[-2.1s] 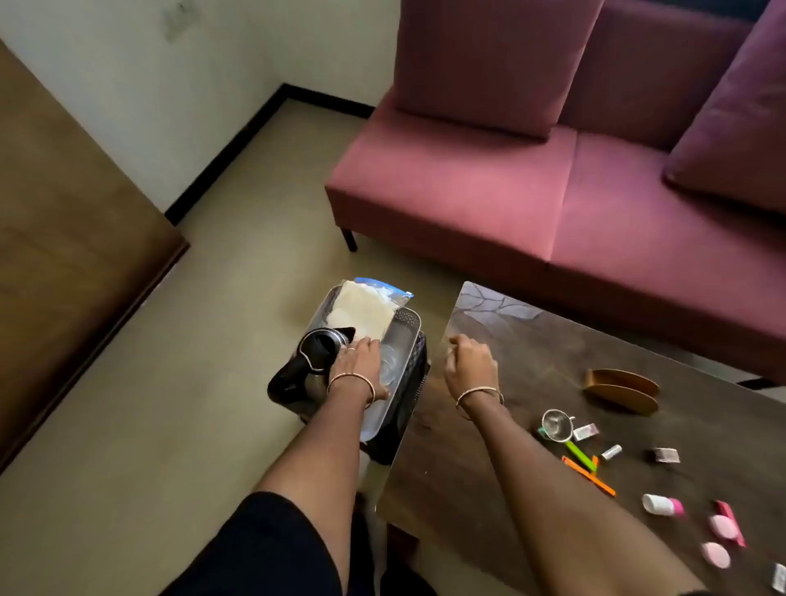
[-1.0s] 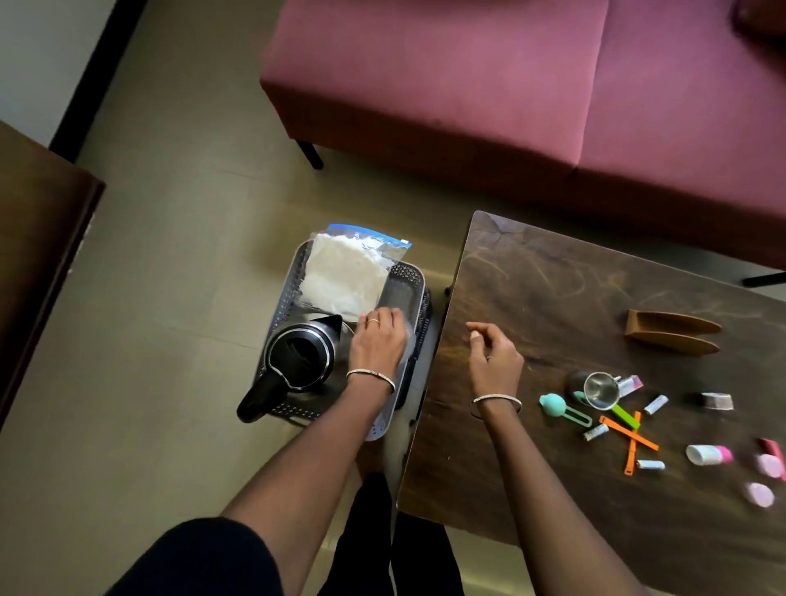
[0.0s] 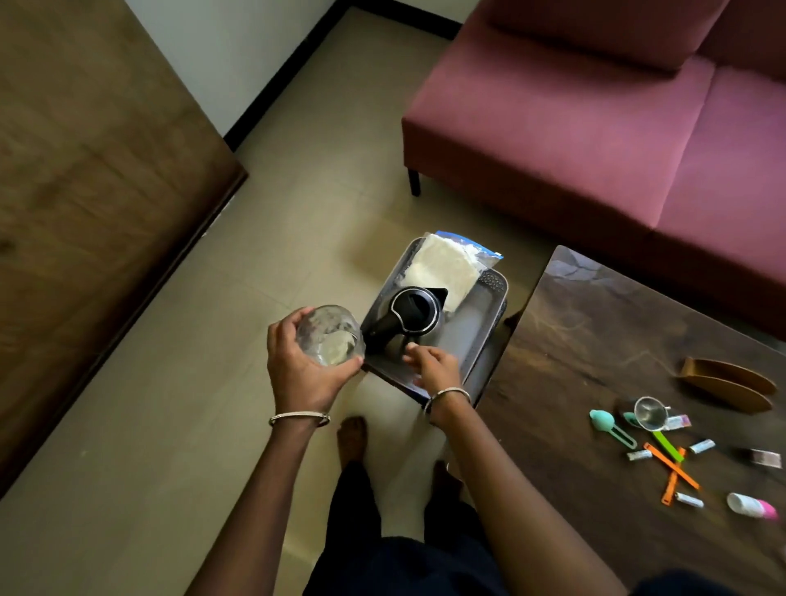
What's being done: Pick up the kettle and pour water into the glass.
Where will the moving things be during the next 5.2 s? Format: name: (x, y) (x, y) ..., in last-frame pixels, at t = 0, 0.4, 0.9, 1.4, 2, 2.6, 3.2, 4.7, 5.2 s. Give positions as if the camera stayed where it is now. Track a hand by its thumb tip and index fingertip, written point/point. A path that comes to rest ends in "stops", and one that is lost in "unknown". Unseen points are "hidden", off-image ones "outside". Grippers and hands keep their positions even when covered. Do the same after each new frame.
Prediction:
steel kettle with black handle: (413, 317) (408, 314) (424, 316) (439, 291) (468, 278) (469, 304) (455, 293) (517, 300) (523, 316)
clear drinking glass: (329, 337) (296, 307) (317, 289) (336, 264) (340, 252) (335, 269) (335, 269) (346, 263) (353, 273)
left hand: (357, 360)/(311, 311) (315, 335)/(289, 280) (328, 322)/(317, 266) (344, 301)/(340, 235) (356, 301)/(352, 216) (347, 317)/(346, 226) (346, 317)/(345, 228) (358, 318)/(359, 219) (368, 327)/(363, 229)
right hand: (409, 347)/(404, 352) (363, 319)/(370, 333) (409, 336)/(411, 346) (444, 296)/(469, 321) (434, 210)/(550, 248) (371, 243)/(527, 248) (329, 229)/(476, 210) (337, 224)/(568, 188) (352, 248)/(589, 211)

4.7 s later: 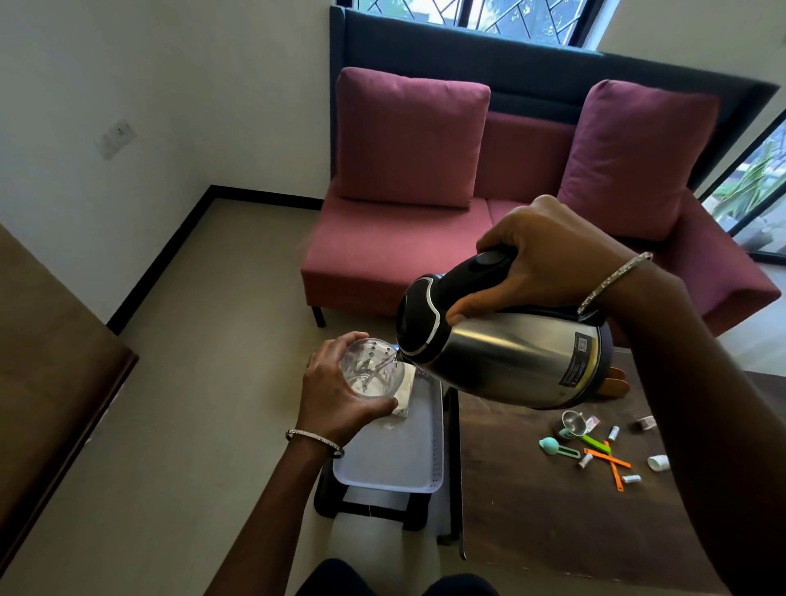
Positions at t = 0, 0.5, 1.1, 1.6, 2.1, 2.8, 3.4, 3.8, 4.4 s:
steel kettle with black handle: (501, 339) (511, 346) (519, 350) (513, 355) (507, 355) (502, 355) (499, 361) stops
clear drinking glass: (372, 369) (378, 374) (380, 379) (377, 380) (374, 381) (370, 383) (369, 384) (371, 387) (375, 387)
left hand: (396, 401)/(369, 338) (402, 408)/(375, 343) (405, 413)/(378, 347) (402, 416)/(375, 349) (398, 416)/(373, 348) (396, 418)/(369, 351) (396, 421)/(368, 352) (398, 423)/(369, 354) (403, 425)/(373, 354)
right hand: (452, 317)/(509, 283) (457, 326)/(523, 289) (462, 328)/(528, 293) (459, 331)/(523, 296) (453, 336)/(528, 293) (445, 340)/(521, 287) (442, 343)/(518, 294) stops

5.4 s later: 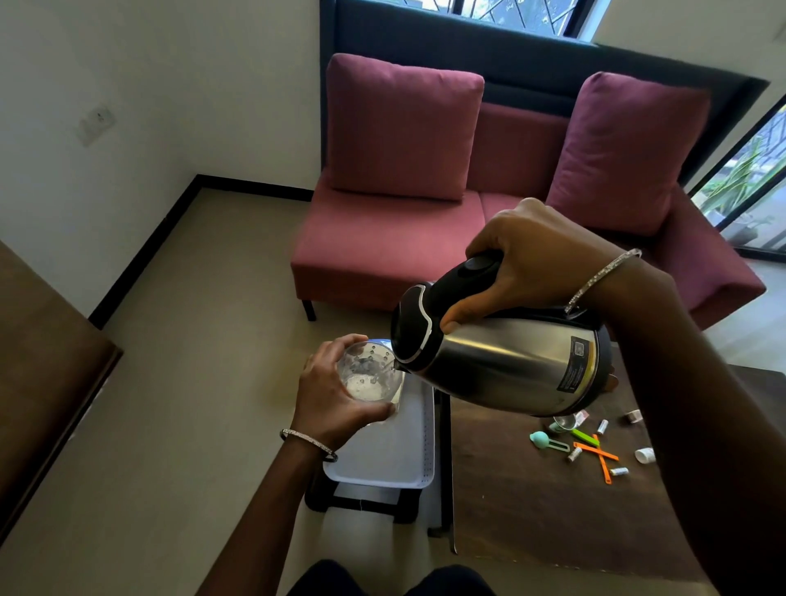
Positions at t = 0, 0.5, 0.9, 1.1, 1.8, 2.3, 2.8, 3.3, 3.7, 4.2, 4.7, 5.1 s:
steel kettle with black handle: (499, 345) (500, 344) (495, 346) (496, 345) (500, 348) (498, 348) (499, 349) (502, 349) (506, 348) (508, 348) (488, 357) (429, 385)
clear drinking glass: (371, 372) (371, 369) (368, 370) (368, 372) (371, 373) (370, 375) (367, 375) (371, 375) (373, 377) (377, 377) (368, 378) (323, 390)
left hand: (395, 409)/(368, 341) (395, 405)/(369, 338) (395, 407)/(367, 339) (397, 407)/(367, 339) (396, 411)/(369, 341) (395, 410)/(367, 342) (394, 411)/(364, 343) (398, 412)/(369, 342) (398, 413)/(370, 344) (401, 412)/(375, 344) (396, 410)/(365, 346) (352, 424)/(320, 363)
right hand: (442, 327)/(518, 281) (441, 322)/(515, 278) (435, 328)/(512, 281) (439, 329)/(512, 280) (440, 331)/(513, 285) (439, 334)/(511, 285) (440, 335)/(509, 282) (443, 337)/(512, 281) (448, 335)/(513, 283) (448, 335)/(513, 282) (466, 332)/(510, 308) (439, 363)/(472, 361)

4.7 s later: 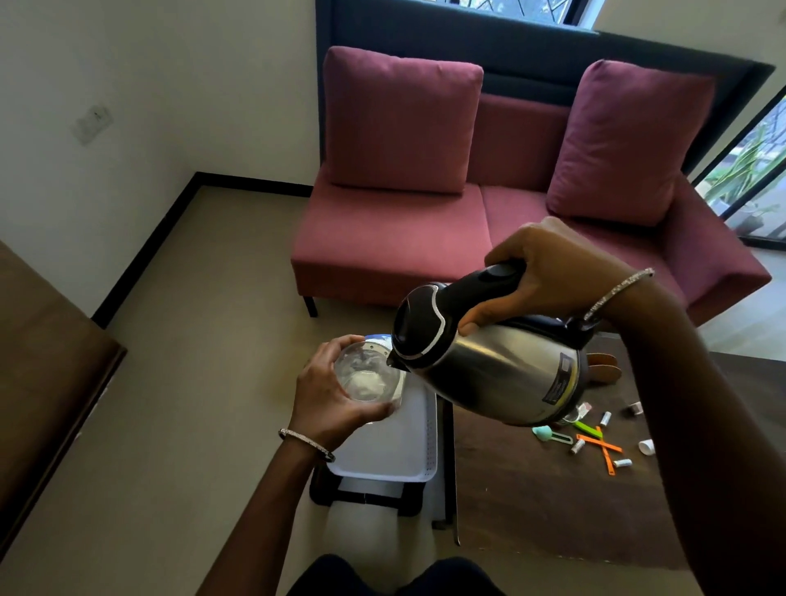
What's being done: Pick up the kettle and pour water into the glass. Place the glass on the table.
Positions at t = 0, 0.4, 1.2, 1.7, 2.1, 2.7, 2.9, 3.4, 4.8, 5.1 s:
steel kettle with black handle: (488, 350) (431, 381) (393, 410) (381, 416) (375, 425) stops
clear drinking glass: (367, 372) (323, 386) (278, 406) (265, 413) (277, 422) (442, 457) (556, 487) outside (733, 373) (691, 377)
left hand: (395, 405)/(364, 341) (352, 419)/(320, 358) (305, 430)/(275, 379) (294, 432)/(262, 386) (307, 445)/(274, 393) (476, 496)/(442, 419) (608, 536)/(573, 448) outside (764, 386)/(726, 356) (714, 385)/(678, 363)
right hand: (464, 325)/(509, 300) (438, 356)/(472, 354) (393, 395)/(402, 415) (346, 414)/(352, 434) (325, 437)/(340, 453) (478, 478)/(449, 447) (582, 527)/(555, 469) outside (729, 388)/(727, 361) (687, 390)/(683, 367)

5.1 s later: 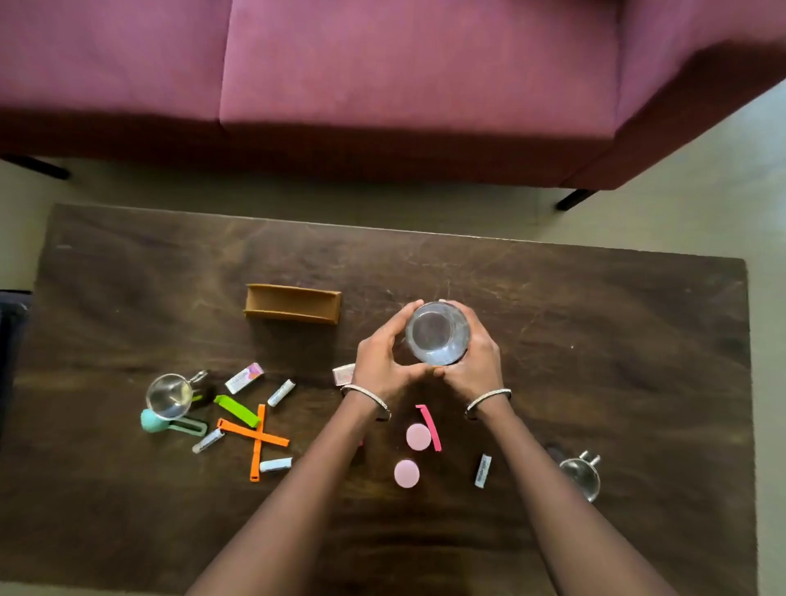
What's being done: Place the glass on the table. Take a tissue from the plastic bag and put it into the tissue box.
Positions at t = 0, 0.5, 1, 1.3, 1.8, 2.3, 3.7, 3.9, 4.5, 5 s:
left hand: (447, 365)/(419, 304) (440, 361)/(414, 301) (416, 375)/(392, 317) (365, 423)/(349, 389) outside/(65, 594) outside outside outside outside unknown
right hand: (415, 360)/(440, 308) (412, 350)/(435, 304) (423, 357)/(453, 303) (446, 402)/(452, 375) (178, 558)/(187, 545) outside outside outside outside outside

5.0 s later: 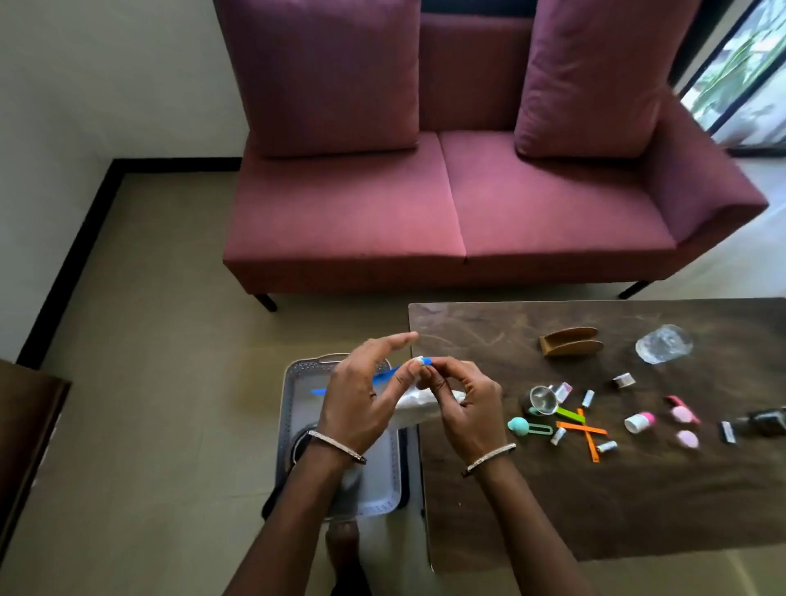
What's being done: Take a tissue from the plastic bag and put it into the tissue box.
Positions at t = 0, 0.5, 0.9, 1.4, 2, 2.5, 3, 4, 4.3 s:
blue-zip plastic bag of tissues: (411, 399) (678, 562) outside outside (785, 368) (777, 362) outside outside outside
left hand: (421, 361)/(417, 335) outside outside outside outside outside outside outside outside
right hand: (427, 371)/(420, 362) outside outside outside outside outside outside outside outside

